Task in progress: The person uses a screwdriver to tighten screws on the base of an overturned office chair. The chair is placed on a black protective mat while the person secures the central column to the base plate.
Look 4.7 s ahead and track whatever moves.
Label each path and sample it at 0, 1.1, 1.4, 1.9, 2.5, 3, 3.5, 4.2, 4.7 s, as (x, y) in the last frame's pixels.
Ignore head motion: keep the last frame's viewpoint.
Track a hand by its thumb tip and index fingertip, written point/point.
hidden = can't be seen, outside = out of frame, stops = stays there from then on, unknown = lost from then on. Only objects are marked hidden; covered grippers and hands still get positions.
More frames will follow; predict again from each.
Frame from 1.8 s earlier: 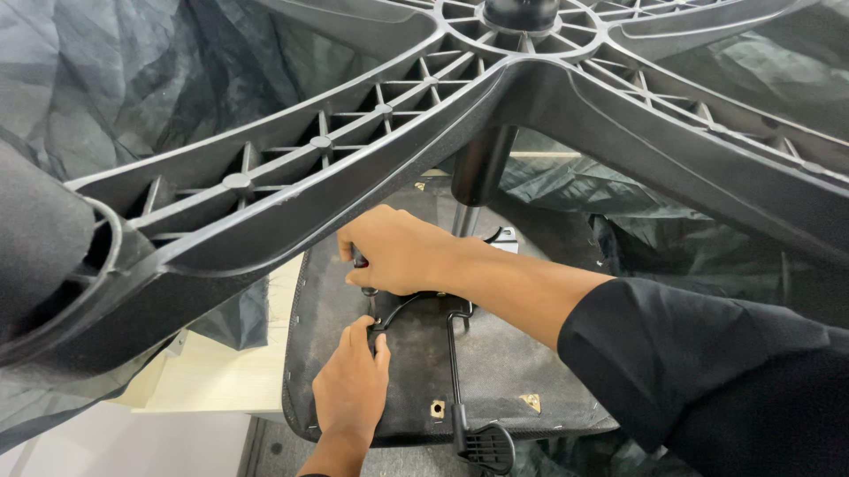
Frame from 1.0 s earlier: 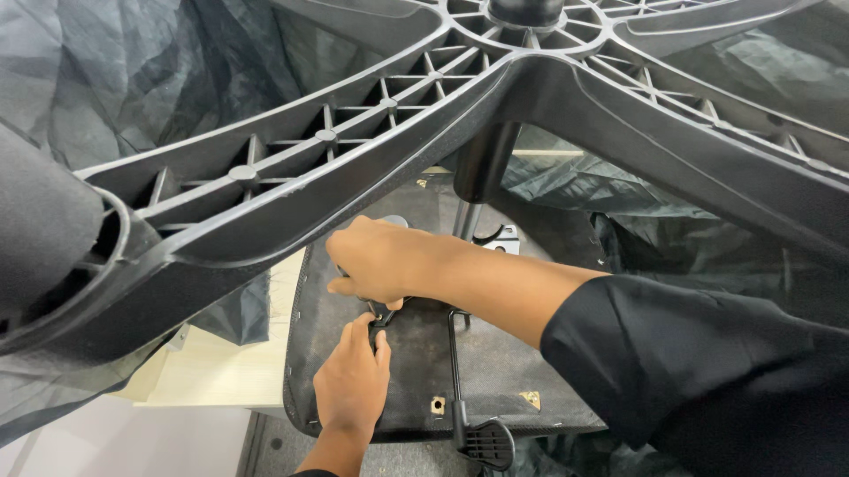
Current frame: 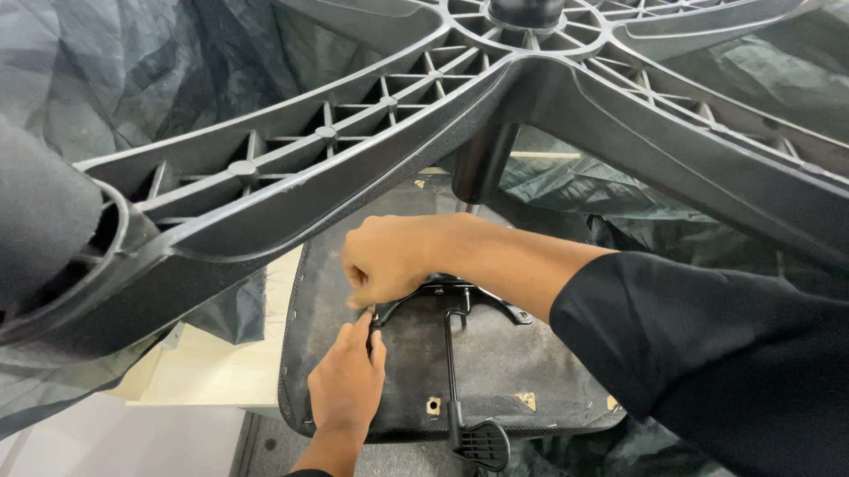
left hand: (377, 335)/(369, 314) (374, 336)/(367, 320) (370, 337)/(363, 323) (375, 323)/(362, 334) (370, 327)/(364, 336) (373, 323)/(370, 320) (375, 320)/(373, 317) (372, 325)/(372, 326) (377, 320)/(375, 319)
right hand: (365, 301)/(379, 290) (344, 284)/(331, 259) (335, 275)/(351, 247) (330, 274)/(354, 260) (335, 271)/(344, 269) (337, 262)/(362, 262) (345, 271)/(381, 262) (348, 286)/(362, 275) (342, 269)/(382, 275)

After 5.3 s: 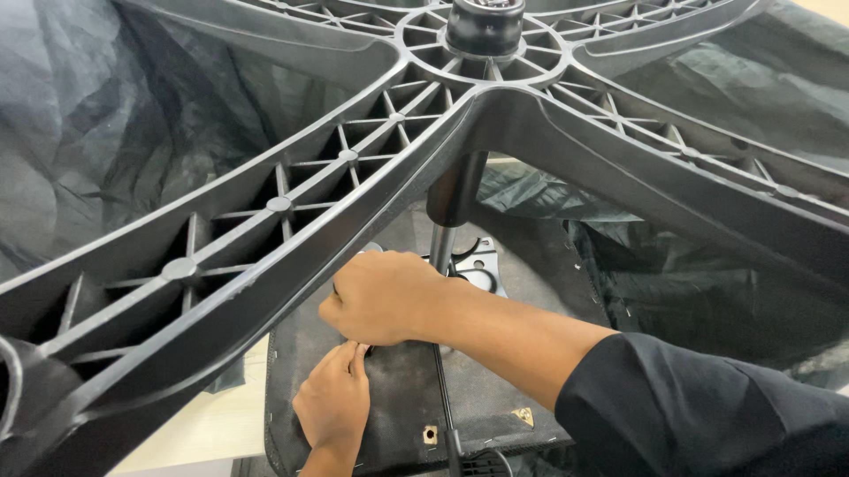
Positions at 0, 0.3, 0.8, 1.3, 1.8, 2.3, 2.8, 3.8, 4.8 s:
black-handled screwdriver: (340, 297) (355, 313) (350, 304) (349, 305) (353, 310) (340, 296) (341, 295) (334, 293) hidden
right hand: (335, 304)/(366, 316) (332, 284)/(362, 279) (337, 313)/(365, 297) (335, 307)/(362, 302) (327, 295)/(359, 285) (326, 304)/(346, 288) (333, 302)/(364, 305) (319, 295)/(320, 292) (330, 312)/(338, 301)

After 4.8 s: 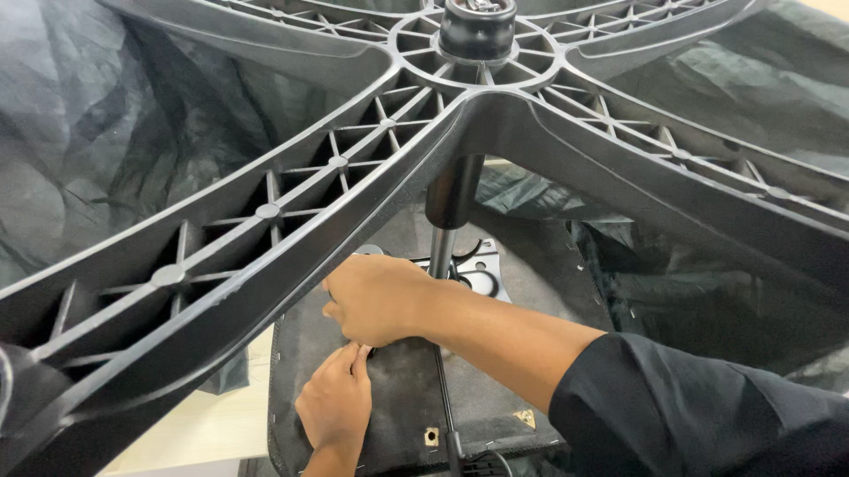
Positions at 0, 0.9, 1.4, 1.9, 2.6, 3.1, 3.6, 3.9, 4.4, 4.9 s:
black-handled screwdriver: hidden (331, 308) (354, 313) (337, 306) (347, 306) (354, 306) (342, 301) (345, 297) (327, 306) (343, 305)
right hand: (332, 313)/(339, 302) (333, 323)/(306, 314) (326, 294)/(363, 289) (336, 317)/(348, 314) (336, 326)/(331, 296) (354, 308)/(342, 294) (329, 315)/(355, 303) (338, 309)/(368, 309) (323, 314)/(329, 306) (339, 299)/(347, 298)

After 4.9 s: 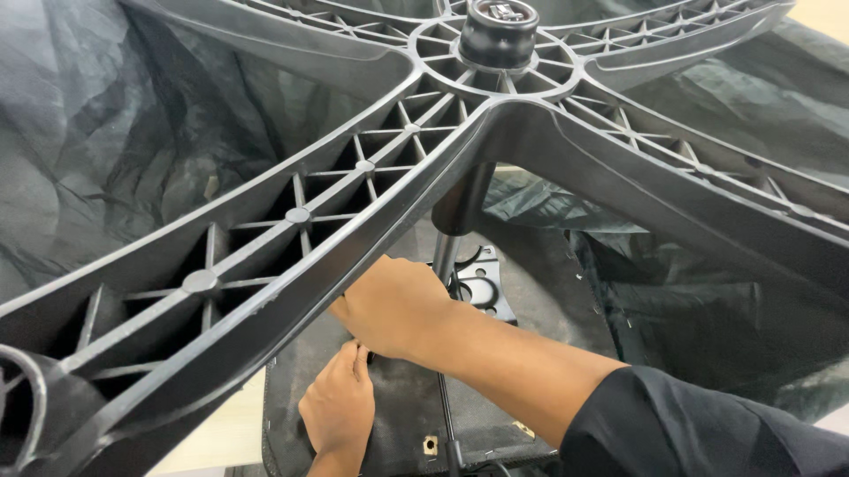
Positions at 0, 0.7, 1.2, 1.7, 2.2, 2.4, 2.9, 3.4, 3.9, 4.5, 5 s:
black-handled screwdriver: (342, 309) (365, 308) (340, 303) (354, 324) (355, 325) (355, 325) (352, 325) (355, 333) (334, 309) (359, 315) (351, 305)
right hand: (337, 303)/(345, 302) (351, 293)/(359, 285) (329, 311)/(319, 285) (340, 302)/(365, 298) (331, 316)/(340, 288) (330, 306)/(367, 292) (340, 323)/(342, 280) (335, 310)/(350, 284) (336, 321)/(322, 286) (344, 303)/(379, 284) (344, 322)/(336, 294)

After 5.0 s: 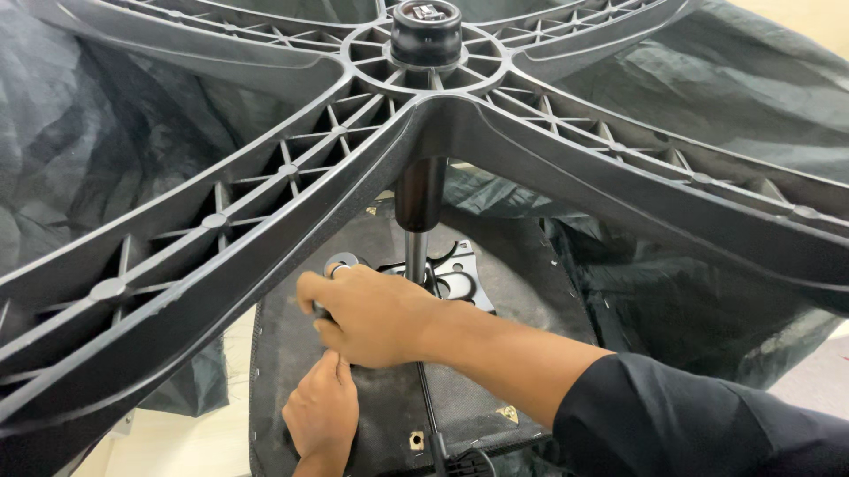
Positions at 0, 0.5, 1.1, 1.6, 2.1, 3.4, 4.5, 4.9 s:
black-handled screwdriver: (322, 311) (321, 317) (322, 315) (329, 318) (338, 329) (339, 323) (329, 317) (333, 318)
right hand: (316, 328)/(307, 302) (316, 332)/(292, 293) (321, 329)/(296, 280) (326, 331)/(312, 292) (323, 314)/(353, 289) (325, 307)/(351, 290) (314, 323)/(337, 303) (317, 343)/(298, 308)

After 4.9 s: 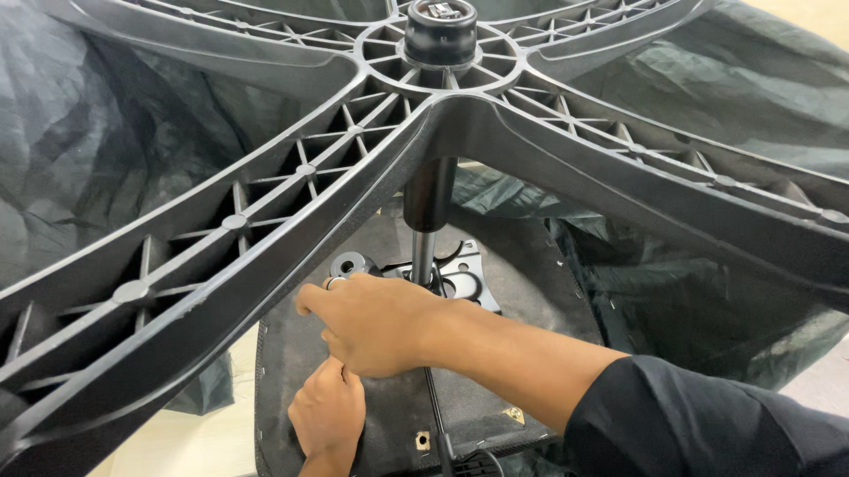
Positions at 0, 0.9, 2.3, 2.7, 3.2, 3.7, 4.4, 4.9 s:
left hand: (347, 366)/(347, 371) (352, 355)/(351, 352) (354, 354)/(352, 356) (352, 354)/(353, 356) (352, 354)/(350, 353) (349, 361)/(347, 372) (353, 353)/(350, 356) (352, 353)/(350, 356)
right hand: (326, 340)/(306, 305) (335, 314)/(373, 300) (315, 314)/(350, 295) (335, 321)/(330, 285) (340, 316)/(357, 293) (315, 329)/(353, 292) (317, 313)/(353, 295) (335, 311)/(348, 279)

